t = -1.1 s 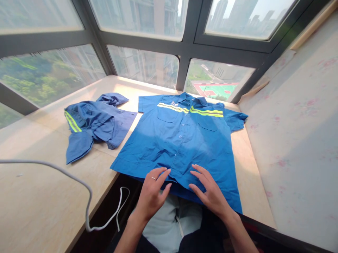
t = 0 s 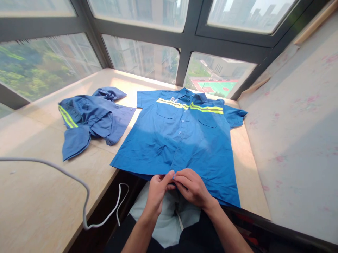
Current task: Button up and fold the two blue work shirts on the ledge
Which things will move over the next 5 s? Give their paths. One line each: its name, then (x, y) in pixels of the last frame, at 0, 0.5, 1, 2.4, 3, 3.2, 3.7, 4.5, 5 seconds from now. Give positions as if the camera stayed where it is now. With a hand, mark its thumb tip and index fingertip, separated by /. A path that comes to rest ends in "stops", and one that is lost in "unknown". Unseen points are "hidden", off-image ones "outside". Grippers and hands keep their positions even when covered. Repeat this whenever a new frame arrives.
bright blue work shirt with yellow chest stripes: (179, 138) (178, 142) (178, 141) (181, 134) (183, 132) (183, 132) (183, 131) (181, 134) (180, 133)
left hand: (175, 173)/(173, 176) (169, 176)/(166, 178) (173, 176)/(170, 167) (164, 160)/(159, 163) (170, 173)/(171, 178) (169, 172)/(171, 167) (166, 171)/(168, 166) (169, 169)/(178, 167) (168, 169)/(175, 170)
right hand: (179, 182)/(172, 181) (189, 162)/(185, 158) (198, 158)/(196, 151) (198, 131)/(200, 125) (180, 170)/(179, 162) (181, 169)/(181, 166) (182, 170)/(182, 166) (184, 165)/(180, 163) (193, 146)/(192, 136)

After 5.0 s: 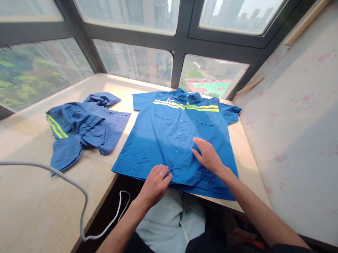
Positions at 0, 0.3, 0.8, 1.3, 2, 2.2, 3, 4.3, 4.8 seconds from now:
left hand: (168, 177)/(175, 178) (167, 180)/(176, 179) (165, 184)/(171, 180) (164, 187)/(171, 181) (164, 174)/(167, 172) (164, 172)/(167, 170) (166, 188)/(171, 187) (178, 155)/(177, 155) (178, 152)/(178, 154)
right hand: (193, 150)/(191, 139) (181, 130)/(182, 124) (181, 125)/(183, 121) (176, 189)/(173, 167) (185, 163)/(188, 171) (184, 163)/(188, 170) (193, 191)/(185, 188) (186, 155)/(181, 154) (184, 154)/(181, 155)

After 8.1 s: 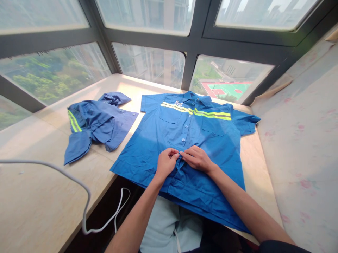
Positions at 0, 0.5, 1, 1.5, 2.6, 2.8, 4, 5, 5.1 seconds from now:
left hand: (177, 154)/(179, 154) (179, 156)/(179, 155) (179, 161)/(181, 155) (177, 160)/(180, 159) (180, 160)/(181, 154) (179, 160)/(179, 158) (178, 159)/(180, 159) stops

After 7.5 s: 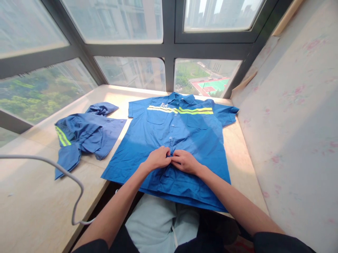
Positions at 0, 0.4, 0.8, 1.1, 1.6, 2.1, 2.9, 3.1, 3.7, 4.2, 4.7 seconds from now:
bright blue work shirt with yellow chest stripes: (171, 145) (170, 146) (170, 145) (169, 143) (170, 141) (169, 138) (169, 140) (169, 140) (169, 143) (169, 142) (173, 141)
left hand: (167, 158)/(170, 157) (166, 156)/(168, 153) (164, 165)/(164, 154) (163, 170)/(161, 156) (166, 176)/(163, 157) (161, 185)/(163, 177) (155, 185)/(159, 184) (157, 187)/(162, 182) (157, 189)/(158, 191) (167, 142)/(171, 141) (172, 138)/(173, 137)
right hand: (171, 162)/(170, 163) (173, 158)/(169, 158) (172, 158)/(168, 153) (175, 152)/(173, 143) (177, 150)/(174, 143) (180, 188)/(176, 175) (184, 189)/(181, 189) (184, 187)/(182, 191) (182, 193)/(183, 196) (177, 143)/(171, 136) (178, 136)/(175, 138)

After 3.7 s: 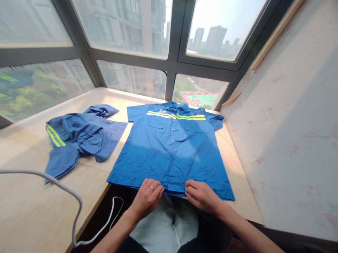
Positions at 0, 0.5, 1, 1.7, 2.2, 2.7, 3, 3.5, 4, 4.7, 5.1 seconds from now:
left hand: (162, 189)/(163, 191) (170, 145)/(173, 144) (173, 142)/(173, 141) (173, 143)/(173, 142) (172, 141)/(172, 139) (173, 140)/(171, 139) (173, 140)/(171, 139) (173, 138)/(171, 138) (173, 139)/(171, 139) stops
right hand: (187, 192)/(187, 196) (180, 146)/(173, 139) (179, 141)/(176, 143) (178, 140)/(175, 140) (177, 141)/(176, 142) (176, 139)/(177, 142) (177, 139)/(175, 141) (177, 139)/(172, 139) stops

